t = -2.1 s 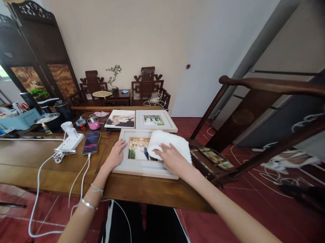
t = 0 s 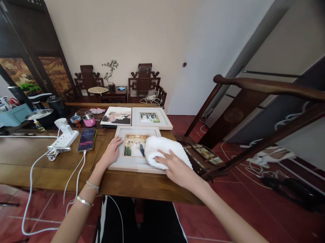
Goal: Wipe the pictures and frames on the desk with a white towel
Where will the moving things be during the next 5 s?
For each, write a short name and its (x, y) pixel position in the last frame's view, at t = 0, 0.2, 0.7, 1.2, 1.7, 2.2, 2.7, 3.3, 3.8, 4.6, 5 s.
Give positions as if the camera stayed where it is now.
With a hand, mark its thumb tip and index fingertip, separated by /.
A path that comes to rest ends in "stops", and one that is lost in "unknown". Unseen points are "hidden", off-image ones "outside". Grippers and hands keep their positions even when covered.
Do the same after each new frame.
white towel: (167, 153) (163, 139) (166, 151) (162, 141) (164, 155) (149, 154) (164, 135) (160, 146) (137, 145) (156, 127) (131, 128)
left hand: (117, 147)/(124, 141) (117, 147)/(124, 141) (117, 147)/(124, 141) (117, 147)/(125, 141) (118, 147)/(124, 141) (117, 146)/(123, 141) (117, 147)/(124, 141) (121, 146)/(125, 139) (121, 140)/(124, 134) (124, 144)/(128, 138) (126, 144)/(129, 142)
right hand: (172, 170)/(153, 159) (168, 152)/(152, 144) (169, 167)/(151, 159) (166, 155)/(151, 146) (169, 173)/(149, 166) (152, 169)/(135, 165) (167, 147)/(154, 141) (159, 154)/(146, 149) (133, 161)/(123, 159) (162, 138)/(147, 129) (129, 135)/(121, 133)

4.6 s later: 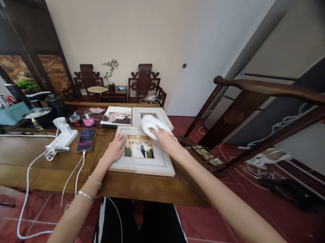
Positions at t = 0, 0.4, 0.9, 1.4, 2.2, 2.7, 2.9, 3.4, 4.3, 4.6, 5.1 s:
white towel: (156, 128) (131, 128) (163, 131) (158, 143) (166, 149) (166, 141) (173, 156) (161, 132) (157, 133) (157, 140) (157, 143)
right hand: (163, 139)/(148, 129) (129, 135)/(121, 133) (166, 138)/(152, 135) (165, 156)/(147, 152) (175, 160)/(153, 152) (168, 152)/(153, 148) (178, 171)/(156, 165) (162, 141)/(151, 134) (157, 144)/(145, 136) (157, 153)/(144, 147) (159, 157)/(143, 149)

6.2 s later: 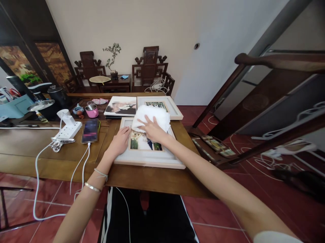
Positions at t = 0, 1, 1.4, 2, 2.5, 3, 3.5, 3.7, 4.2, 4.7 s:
white towel: (151, 119) (146, 137) (151, 147) (171, 147) (171, 150) (154, 149) (192, 146) (172, 125) (146, 118) (178, 128)
left hand: (129, 136)/(132, 130) (128, 129)/(130, 124) (128, 135)/(131, 130) (129, 135)/(132, 131) (128, 135)/(131, 131) (130, 136)/(132, 131) (131, 136)/(133, 133) (130, 135)/(132, 130) (123, 139)/(133, 131) (123, 138)/(131, 130)
right hand: (150, 132)/(137, 128) (139, 151)/(126, 147) (149, 163)/(132, 161) (177, 165)/(154, 162) (178, 167)/(155, 166) (156, 168)/(137, 166) (199, 164)/(175, 158) (173, 135)/(160, 127) (141, 129)/(135, 127) (181, 137)/(163, 138)

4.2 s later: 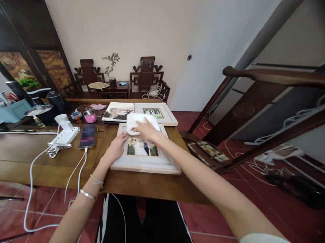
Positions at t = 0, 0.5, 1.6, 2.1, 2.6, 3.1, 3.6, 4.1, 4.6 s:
white towel: (142, 124) (173, 134) (181, 157) (168, 129) (181, 161) (157, 157) (173, 136) (172, 151) (160, 130)
left hand: (120, 144)/(129, 137) (120, 143)/(128, 136) (127, 141)/(129, 135) stops
right hand: (138, 134)/(131, 132) (175, 142)/(159, 143) (189, 167)/(167, 168) (166, 139)/(155, 132) (185, 177)/(163, 174) (157, 176)/(140, 171) (173, 146)/(160, 141) (175, 164)/(157, 164) (161, 143)/(147, 136)

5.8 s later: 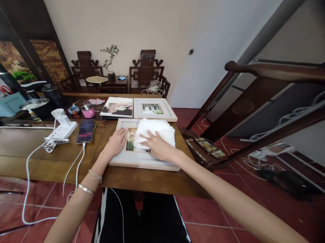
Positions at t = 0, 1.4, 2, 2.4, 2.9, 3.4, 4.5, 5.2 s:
white towel: (155, 134) (142, 150) (170, 153) (146, 152) (181, 152) (174, 136) (135, 120) (176, 138)
right hand: (155, 148)/(139, 144) (140, 164)/(126, 164) (171, 171)/(150, 166) (146, 169)/(128, 165) (191, 170)/(169, 166) (178, 149)/(161, 146) (134, 131)/(123, 128) (180, 152)/(162, 150)

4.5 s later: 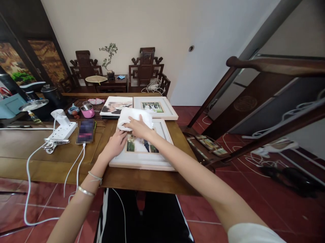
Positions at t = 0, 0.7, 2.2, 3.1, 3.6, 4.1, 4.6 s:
white towel: (135, 119) (177, 137) (168, 127) (157, 122) (161, 154) (154, 120) (153, 150)
left hand: (128, 137)/(131, 135) (120, 137)/(127, 131) (127, 135)/(128, 130) stops
right hand: (134, 131)/(123, 128) (181, 151)/(163, 149) (166, 138)/(154, 130) (159, 134)/(144, 126) (167, 172)/(143, 166) (150, 131)/(140, 126) (162, 165)/(136, 162)

